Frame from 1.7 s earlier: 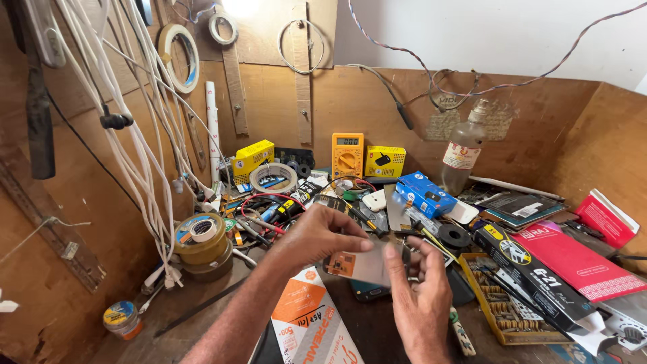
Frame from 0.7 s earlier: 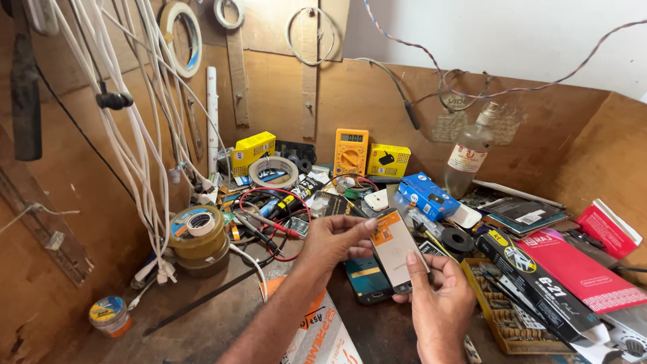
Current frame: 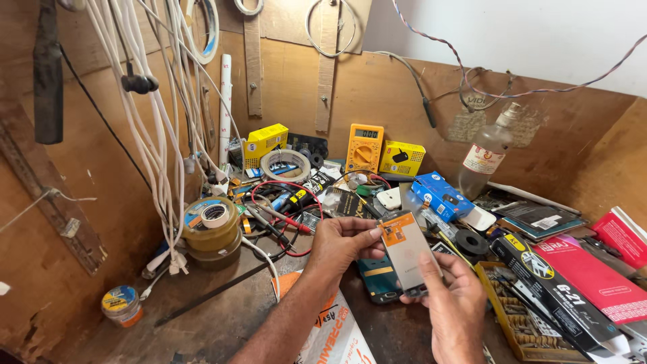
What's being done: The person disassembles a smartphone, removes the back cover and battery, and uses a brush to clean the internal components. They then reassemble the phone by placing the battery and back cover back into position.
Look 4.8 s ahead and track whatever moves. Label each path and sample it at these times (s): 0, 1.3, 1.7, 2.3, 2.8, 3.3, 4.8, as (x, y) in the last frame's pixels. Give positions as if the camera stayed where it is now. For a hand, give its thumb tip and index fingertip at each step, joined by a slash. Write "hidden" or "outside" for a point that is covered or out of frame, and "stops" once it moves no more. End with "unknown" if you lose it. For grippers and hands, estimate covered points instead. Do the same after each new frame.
white phone screen assembly with silver back: (409, 253) (433, 253) (428, 244) (398, 238) (382, 230) (378, 229) (377, 246)
black phone body with teal inner frame: (378, 275) (385, 251) (385, 252) (385, 256) (383, 255) (380, 254) (369, 252)
left hand: (378, 231)/(377, 228) (378, 237)/(372, 228) (376, 239)/(367, 223) (356, 222)/(368, 226) (347, 217)/(369, 230) (338, 210)/(370, 227) (348, 220)/(368, 230)
right hand: (425, 256)/(421, 258) (458, 255)/(438, 249) (457, 249)/(425, 239) (414, 240)/(404, 225) (403, 245)/(394, 229) (404, 247)/(394, 232) (382, 264)/(381, 239)

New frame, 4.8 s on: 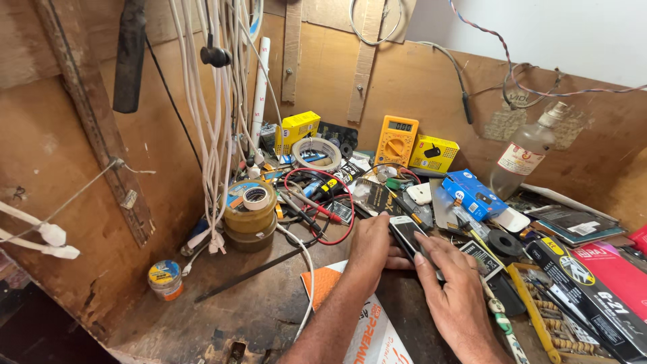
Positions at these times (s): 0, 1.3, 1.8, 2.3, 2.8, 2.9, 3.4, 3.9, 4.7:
black phone body with teal inner frame: (404, 248) hidden hidden hidden hidden hidden (403, 228) (424, 254) (406, 232)
left hand: (383, 214)/(402, 225) (385, 218)/(392, 212) (409, 234)/(394, 208) (407, 235)/(393, 208) (409, 232)/(394, 202) (410, 232)/(396, 200) (404, 212)/(410, 211) (424, 251)/(431, 229) (416, 238)/(413, 212)
right hand: (420, 261)/(420, 236) (466, 252)/(454, 241) (440, 260)/(437, 243) (425, 269)/(432, 241) (451, 256)/(434, 255) (452, 255)/(436, 251) (411, 268)/(417, 246) (472, 245)/(467, 237) (444, 242)/(437, 235)

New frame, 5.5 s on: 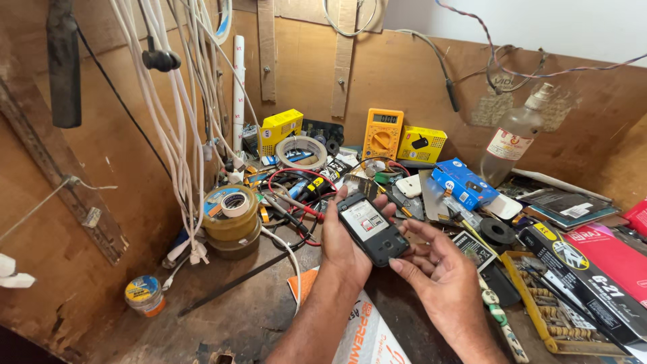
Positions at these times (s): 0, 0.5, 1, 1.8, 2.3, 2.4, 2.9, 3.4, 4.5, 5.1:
black phone body with teal inner frame: (372, 230) (376, 229) (369, 218) (361, 217) (355, 215) (357, 212) (362, 213) (368, 209) (372, 214) (376, 217)
left hand: (332, 198)/(352, 186) (334, 202)/(363, 187) (381, 221)/(368, 197) (375, 221)/(364, 198) (373, 219)/(365, 199) (375, 216)/(369, 200) (375, 212)/(367, 197) (383, 209)/(370, 199) (386, 216)/(344, 183) (392, 222)/(353, 183)
right hand: (396, 265)/(407, 225) (395, 262)/(407, 227) (398, 257)/(411, 223) (388, 261)/(397, 219) (383, 258)/(386, 216) (384, 257)/(387, 215) (423, 235)/(424, 222) (398, 229)/(402, 214) (416, 222)/(409, 224) (408, 221)/(408, 222)

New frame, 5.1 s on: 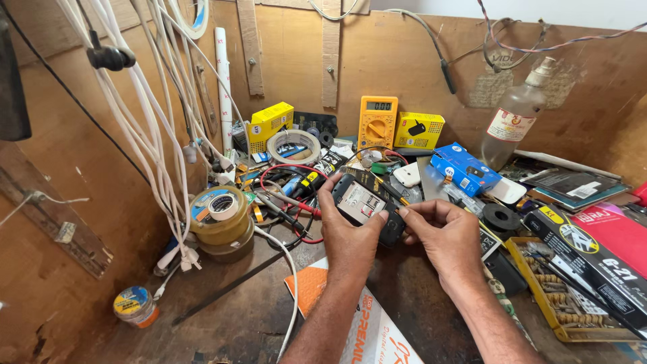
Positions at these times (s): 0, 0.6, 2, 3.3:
left hand: (386, 214)/(342, 176) (386, 218)/(348, 177) (383, 224)/(346, 183) (376, 210)/(375, 195)
right hand: (403, 212)/(403, 212) (403, 219)/(405, 215) (415, 220)/(414, 209) (508, 225)/(513, 219)

